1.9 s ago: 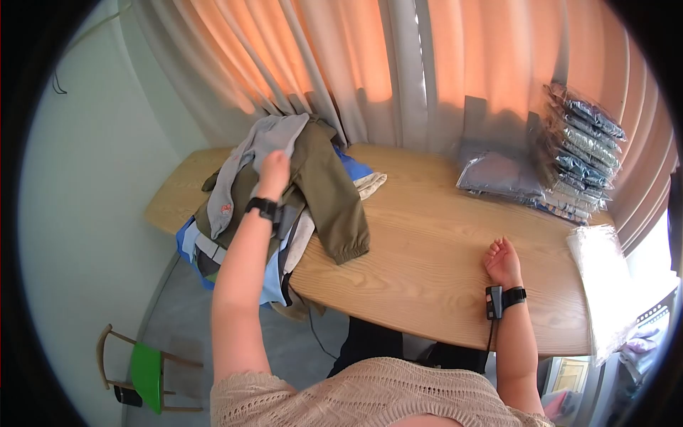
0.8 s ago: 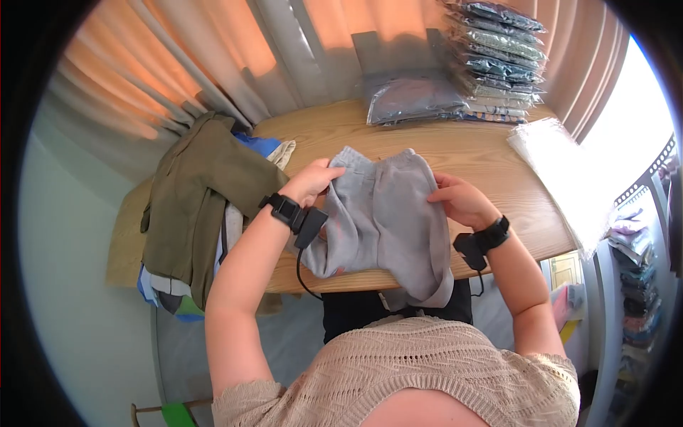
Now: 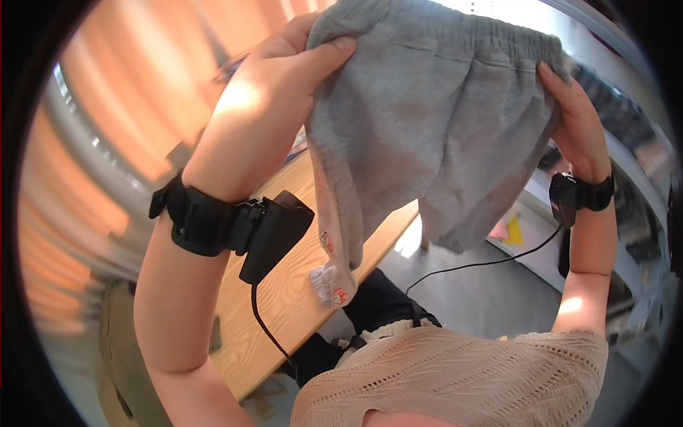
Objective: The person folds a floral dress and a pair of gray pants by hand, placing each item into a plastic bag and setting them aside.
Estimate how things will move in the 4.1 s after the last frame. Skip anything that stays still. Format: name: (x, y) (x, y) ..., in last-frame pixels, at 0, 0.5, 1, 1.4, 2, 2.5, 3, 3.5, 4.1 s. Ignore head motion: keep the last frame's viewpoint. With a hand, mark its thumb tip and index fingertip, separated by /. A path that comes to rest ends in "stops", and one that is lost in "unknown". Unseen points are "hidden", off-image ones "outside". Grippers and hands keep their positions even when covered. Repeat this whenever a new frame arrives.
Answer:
gray pants with cartoon patches: (427, 128) (553, 191) (509, 190) (490, 172) (471, 232) (455, 216) (437, 200) (344, 194) (294, 262)
left hand: (344, 40)/(357, 29) (559, 141)/(548, 142) (490, 142)/(478, 149) (504, 194)/(484, 174) (475, 210)/(480, 182) (459, 193)/(461, 170) (447, 176)/(444, 150) (275, 128)/(257, 117) (205, 311)/(210, 315)
right hand: (542, 67)/(516, 61) (611, 163)/(595, 151) (545, 176)/(534, 170) (489, 195)/(488, 178) (474, 222)/(471, 203) (472, 253)/(472, 241) (462, 245)/(466, 239) (443, 255)/(443, 249) (362, 181)/(371, 188)

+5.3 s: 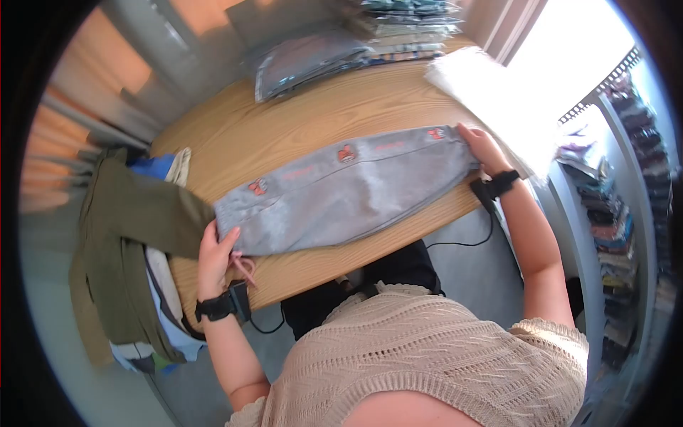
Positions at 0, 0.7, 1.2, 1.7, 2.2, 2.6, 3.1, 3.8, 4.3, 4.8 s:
gray pants with cartoon patches: (344, 192) (335, 197) (310, 204) (303, 204) (298, 193) (293, 211) (264, 178) (354, 200) (397, 165) (397, 165)
left hand: (234, 227)/(227, 219) (230, 232)/(232, 225) (230, 232)/(231, 223) (230, 231)/(232, 224) (242, 238)/(247, 227) (233, 233)/(245, 225) (166, 267)/(164, 221) (334, 239)/(321, 184) (339, 252)/(335, 199) (359, 222)/(355, 173)
right hand: (459, 125)/(457, 137) (462, 150)/(453, 144) (359, 224)/(350, 187) (362, 203)/(361, 195) (285, 225)/(274, 199) (266, 270)/(257, 226) (336, 137)/(329, 106) (416, 167)/(399, 142) (467, 128)/(470, 105) (508, 145)/(514, 144)

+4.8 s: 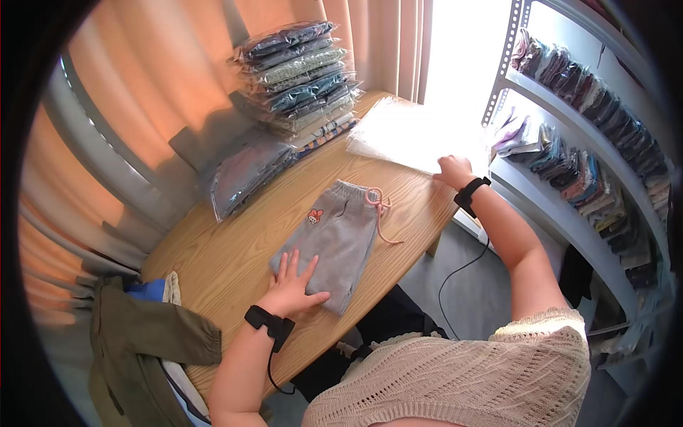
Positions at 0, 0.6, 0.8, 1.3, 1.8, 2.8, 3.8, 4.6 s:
gray pants with cartoon patches: (333, 240) (333, 240) (333, 240) (333, 240) (325, 250) (406, 178) (402, 233) (317, 327)
clear plastic bag: hidden (412, 140) (396, 146) (286, 261) (271, 300) (271, 305) (250, 318) (242, 309)
right hand: (438, 175)/(444, 171) (426, 152)/(428, 153) (380, 175)/(373, 173) (264, 316)/(265, 314) (375, 204)/(383, 205) (447, 165)/(433, 156) (455, 198)/(429, 189) (298, 283)/(293, 298)

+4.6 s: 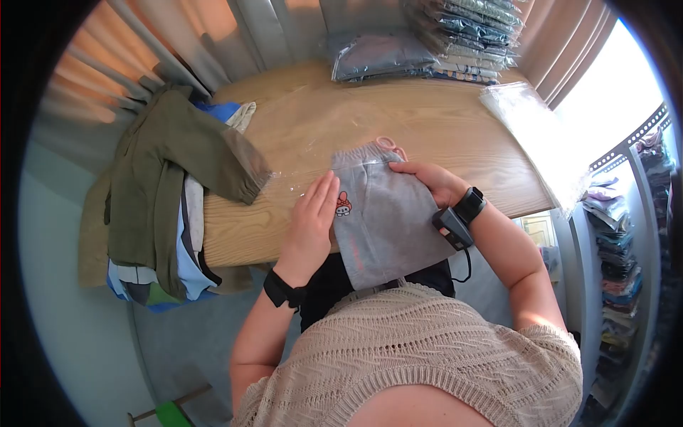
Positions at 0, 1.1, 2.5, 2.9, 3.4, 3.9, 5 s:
gray pants with cartoon patches: (386, 216) (352, 179) (347, 164) (348, 172) (325, 165) (321, 176) (313, 135)
clear plastic bag: (326, 155) (309, 153) (311, 154) (309, 154) (318, 172) (331, 184) (330, 167)
left hand: (323, 212)/(337, 179) (307, 231)/(300, 203) (325, 236)/(330, 212) (324, 234)/(329, 213) (323, 253)/(329, 233) (369, 271)/(372, 239) (358, 263)/(371, 239)
right hand: (389, 167)/(375, 178) (372, 162)/(367, 155) (338, 218)/(322, 188) (372, 165)/(365, 160) (344, 165)/(334, 160) (348, 173)/(341, 168) (349, 122)/(338, 120)

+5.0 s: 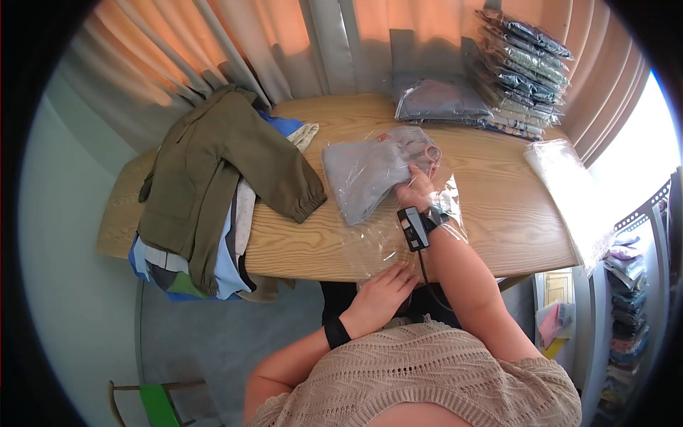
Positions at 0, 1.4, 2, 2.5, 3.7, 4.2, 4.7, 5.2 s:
gray pants with cartoon patches: (374, 169) (376, 170) (385, 182) (390, 188) (400, 195) (407, 220) (424, 227) (427, 224)
clear plastic bag: (390, 203) (400, 212) (402, 230) (400, 235) (406, 244) (415, 218) (428, 222) (431, 226)
left hand: (400, 295)/(416, 275) (322, 252)/(321, 258) (331, 257)/(331, 268) (345, 221)/(338, 235) (334, 260)/(348, 245) (337, 243)/(342, 258) (348, 236)/(348, 254) (357, 235)/(355, 251)
right hand: (408, 162)/(397, 158) (489, 218)/(484, 227) (482, 241)/(481, 249) (444, 201)/(446, 215) (486, 252)/(473, 230) (484, 240)/(478, 253) (502, 243)/(493, 256) (460, 244)/(463, 222)

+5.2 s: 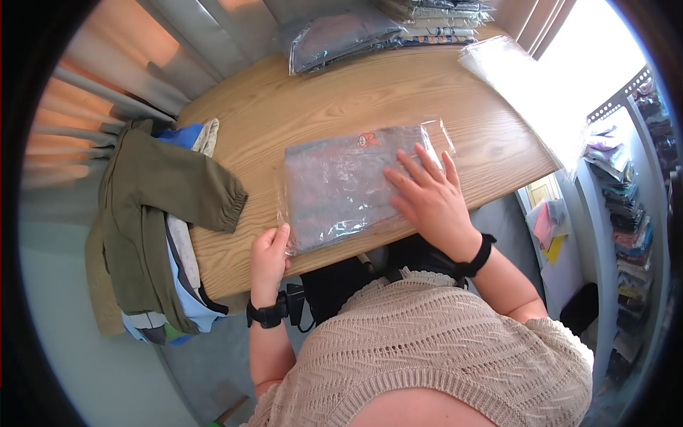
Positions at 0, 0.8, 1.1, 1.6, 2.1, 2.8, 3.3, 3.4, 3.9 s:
gray pants with cartoon patches: (357, 184) (363, 167) (363, 167) (363, 167) (363, 167) (363, 167) (363, 170) (364, 165) (333, 184)
clear plastic bag: (363, 184) (366, 167) (366, 167) (366, 167) (366, 167) (366, 167) (369, 170) (369, 165) (348, 177)
right hand: (401, 198)/(396, 171) (399, 179)/(395, 149) (397, 180)/(394, 151) (391, 186)/(395, 151) (377, 192)/(380, 158) (383, 192)/(382, 158) (446, 215)/(430, 184) (447, 215)/(430, 180) (437, 197)/(426, 139)

